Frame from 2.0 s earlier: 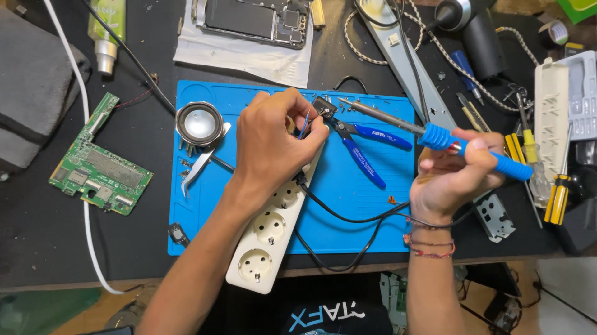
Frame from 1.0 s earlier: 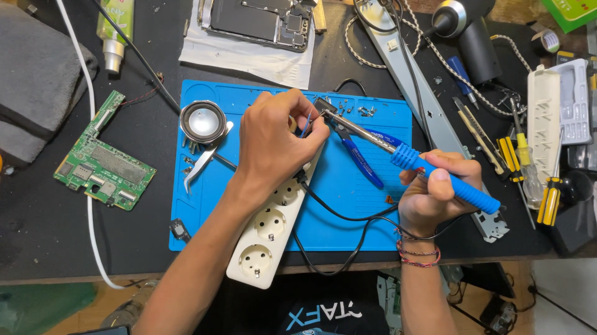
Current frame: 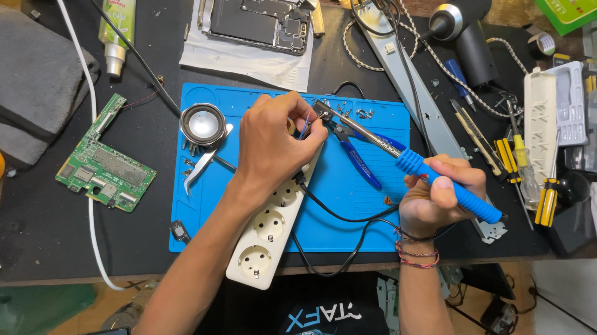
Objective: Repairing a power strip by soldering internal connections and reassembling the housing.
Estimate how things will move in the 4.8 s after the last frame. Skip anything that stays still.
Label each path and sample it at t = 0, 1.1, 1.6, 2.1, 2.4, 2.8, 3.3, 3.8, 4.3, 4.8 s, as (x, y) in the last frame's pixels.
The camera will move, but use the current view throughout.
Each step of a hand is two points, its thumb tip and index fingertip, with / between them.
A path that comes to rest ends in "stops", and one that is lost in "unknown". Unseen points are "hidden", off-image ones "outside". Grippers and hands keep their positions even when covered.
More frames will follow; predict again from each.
blue-handled soldering iron: (411, 163) (431, 153) (456, 119) (484, 57) (481, 69) (474, 73) (473, 73) (473, 73) (474, 65) (469, 69)
left hand: (312, 123)/(311, 124) (313, 125)/(310, 126) (315, 125)/(307, 128) (318, 111)/(306, 120) (317, 116)/(316, 106) (327, 119)/(329, 88) (326, 120)/(333, 98) (327, 121)/(332, 97) (293, 97)/(297, 76) (302, 102)/(316, 76)
right hand: (442, 177)/(434, 173) (465, 167)/(452, 162) (496, 146)/(488, 129) (539, 72)/(506, 48) (537, 77)/(497, 63) (531, 76)/(489, 65) (529, 76)/(486, 66) (529, 77)/(487, 68) (530, 82)/(495, 64) (513, 84)/(491, 67)

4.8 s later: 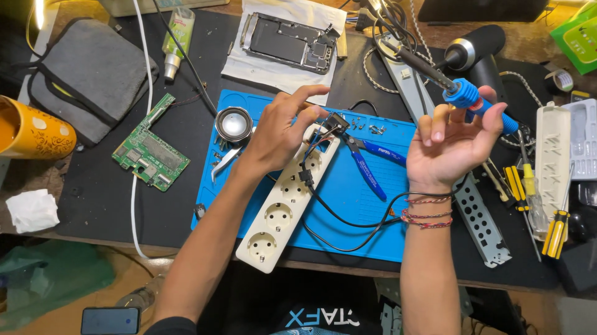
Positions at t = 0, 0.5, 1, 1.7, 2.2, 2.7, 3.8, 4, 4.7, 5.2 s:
blue-handled soldering iron: (463, 94) (456, 93) (456, 94) (457, 94) (454, 92) (453, 80) (449, 92) (432, 88) (393, 89) (407, 93)
black cable with connector and thin wires: (306, 177) (306, 177) (304, 176) (302, 176) (302, 177) (303, 176) (307, 188) (308, 188) (302, 193) (302, 193)
small black and orange rocker switch: (337, 124) (337, 124) (337, 124) (329, 120) (328, 120) (328, 120) (341, 141) stops
left hand: (315, 109)/(330, 90) (288, 132)/(305, 121) (303, 143)/(305, 142) (301, 129)/(305, 127) (292, 121)/(305, 111) (292, 131)/(306, 117) (330, 159)/(318, 136) (330, 166)/(318, 138) (328, 221)/(299, 138) (319, 208)/(291, 137)
right hand: (500, 109)/(483, 93) (496, 108)/(477, 93) (495, 108)/(476, 93) (494, 107)/(475, 94) (492, 108)/(476, 93) (488, 109)/(479, 87) (434, 122)/(438, 120) (391, 128)/(405, 136) (355, 141)/(376, 136) (362, 142)/(388, 141)

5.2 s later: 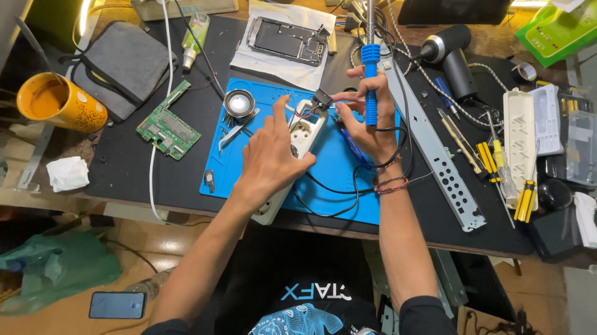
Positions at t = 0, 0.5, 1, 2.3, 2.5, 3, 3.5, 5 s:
blue-handled soldering iron: (371, 56) (390, 58) (424, 114) (397, 161) (387, 160) (373, 145) (392, 131) (404, 135)
white power strip: (289, 163) (295, 162) (296, 143) (304, 137) (302, 136) (305, 139) (314, 148) (319, 173)
black cable with connector and thin wires: (294, 152) (294, 152) (297, 146) (310, 150) (310, 151) (299, 154) (306, 163) (297, 156)
small black and orange rocker switch: (323, 99) (322, 110) (329, 91) (324, 89) (320, 88) (316, 91) (330, 101) (331, 117)
left hand: (306, 155)/(284, 97) (294, 191)/(279, 130) (291, 188)/(271, 131) (300, 194)/(277, 147) (299, 195)/(275, 148) (305, 198)/(278, 152) (310, 202)/(288, 156) (294, 173)/(287, 148)
right hand: (340, 100)/(359, 96) (339, 104)/(367, 101) (358, 156)/(396, 160) (323, 199)/(362, 207) (318, 196)/(357, 200) (323, 185)/(350, 188) (317, 165)/(365, 159) (329, 171)/(375, 172)

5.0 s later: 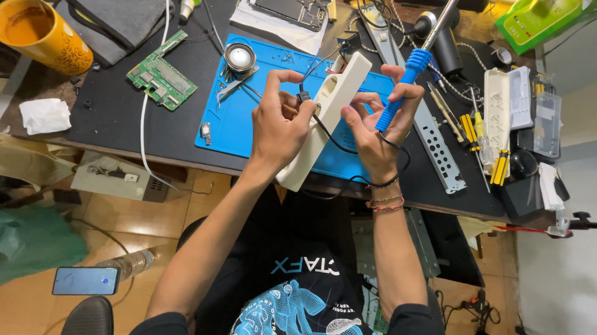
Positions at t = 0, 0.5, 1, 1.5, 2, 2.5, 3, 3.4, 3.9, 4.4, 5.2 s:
blue-handled soldering iron: (419, 61) (418, 65) (419, 63) (417, 60) (416, 60) (415, 60) (413, 60) (415, 55) (412, 51) (410, 39) (409, 6)
white power strip: (323, 121) (325, 124) (320, 125) (320, 123) (320, 123) (321, 122) (320, 122) (320, 121) (318, 114) (308, 113) (317, 98)
black cable with connector and thin wires: (304, 99) (306, 105) (300, 104) (295, 94) (312, 122) (316, 122) (315, 118) (313, 106) (304, 100) (289, 96) (297, 86)
small black and orange rocker switch: (350, 45) (350, 47) (352, 46) (353, 43) (345, 42) (347, 41) (349, 39) (353, 38) (342, 41) (324, 56) (336, 36)
left hand: (306, 105)/(301, 80) (316, 104)/(307, 88) (309, 106)/(304, 88) (306, 98)/(303, 85) (324, 77)/(317, 68) (322, 67)/(322, 67) (321, 61)/(325, 62) (327, 59)/(329, 62) (338, 118)/(303, 76) (309, 112)/(291, 81) (313, 100)/(304, 69)
right hand: (342, 103)/(388, 102) (347, 107)/(392, 105) (346, 108)/(394, 107) (345, 109)/(390, 107) (343, 110)/(390, 106) (344, 107)/(387, 107) (344, 109)/(386, 107) (345, 104)/(391, 100) (341, 96)/(381, 96) (356, 81)/(378, 84) (363, 55)/(394, 44)

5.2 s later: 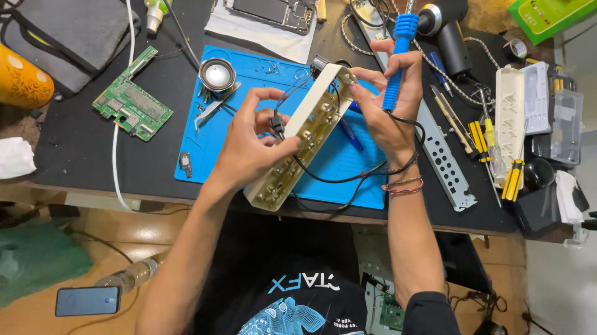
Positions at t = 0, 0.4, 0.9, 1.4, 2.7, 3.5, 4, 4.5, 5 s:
blue-handled soldering iron: (406, 28) (412, 36) (414, 35) (411, 34) (414, 39) (432, 39) (435, 41) (435, 38) (419, 37)
white power strip: (301, 137) (324, 150) (321, 161) (316, 159) (329, 155) (334, 151) (341, 145) (335, 144) (323, 151)
black cable with connector and thin wires: (277, 124) (306, 143) (313, 157) (308, 155) (297, 139) (301, 142) (310, 136) (315, 149) (308, 153)
small black and orange rocker switch: (319, 65) (344, 74) (348, 79) (339, 79) (335, 69) (344, 74) (348, 72) (343, 72) hidden
left hand: (296, 140)/(285, 103) (329, 140)/(315, 116) (326, 110)/(328, 95) (327, 105)/(326, 110) (322, 89)/(327, 94) (330, 97)/(322, 104) (329, 94)/(318, 79) (322, 108)/(346, 99) (328, 100)/(322, 103)
right hand: (353, 83)/(389, 74) (366, 96)/(403, 78) (369, 102)/(404, 77) (367, 100)/(399, 76) (373, 90)/(398, 82) (378, 89)/(412, 79) (378, 85)/(416, 79) (377, 86)/(410, 79) (353, 91)/(395, 82)

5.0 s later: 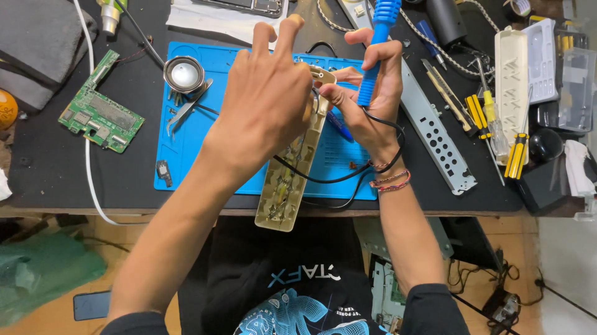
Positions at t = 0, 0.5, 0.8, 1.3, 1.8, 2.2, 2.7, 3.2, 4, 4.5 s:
blue-handled soldering iron: (386, 12) (380, 13) (371, 14) (363, 14) (352, 14) (339, 16) (329, 17) (347, 12) (458, 10) (436, 27)
black cable with connector and thin wires: (276, 157) (263, 146) (261, 146) (257, 145) (254, 141) (253, 139) (252, 139) (252, 141) hidden hidden
left hand: (296, 94)/(290, 98) (311, 88)/(293, 100) (304, 89)/(294, 104) (285, 92)/(283, 93) (273, 92)/(273, 92) (283, 82)/(281, 84) (286, 81)/(282, 83) (286, 83)/(286, 80) (330, 122)/(360, 91) (337, 123)/(364, 89)
right hand: (319, 82)/(364, 68) (320, 83)/(361, 70) (317, 81)/(356, 67) (313, 79)/(350, 66) (307, 80)/(342, 66) (300, 77)/(327, 68) (289, 80)/(316, 76) (302, 74)/(332, 68) (400, 62)/(421, 68) (388, 84)/(409, 92)

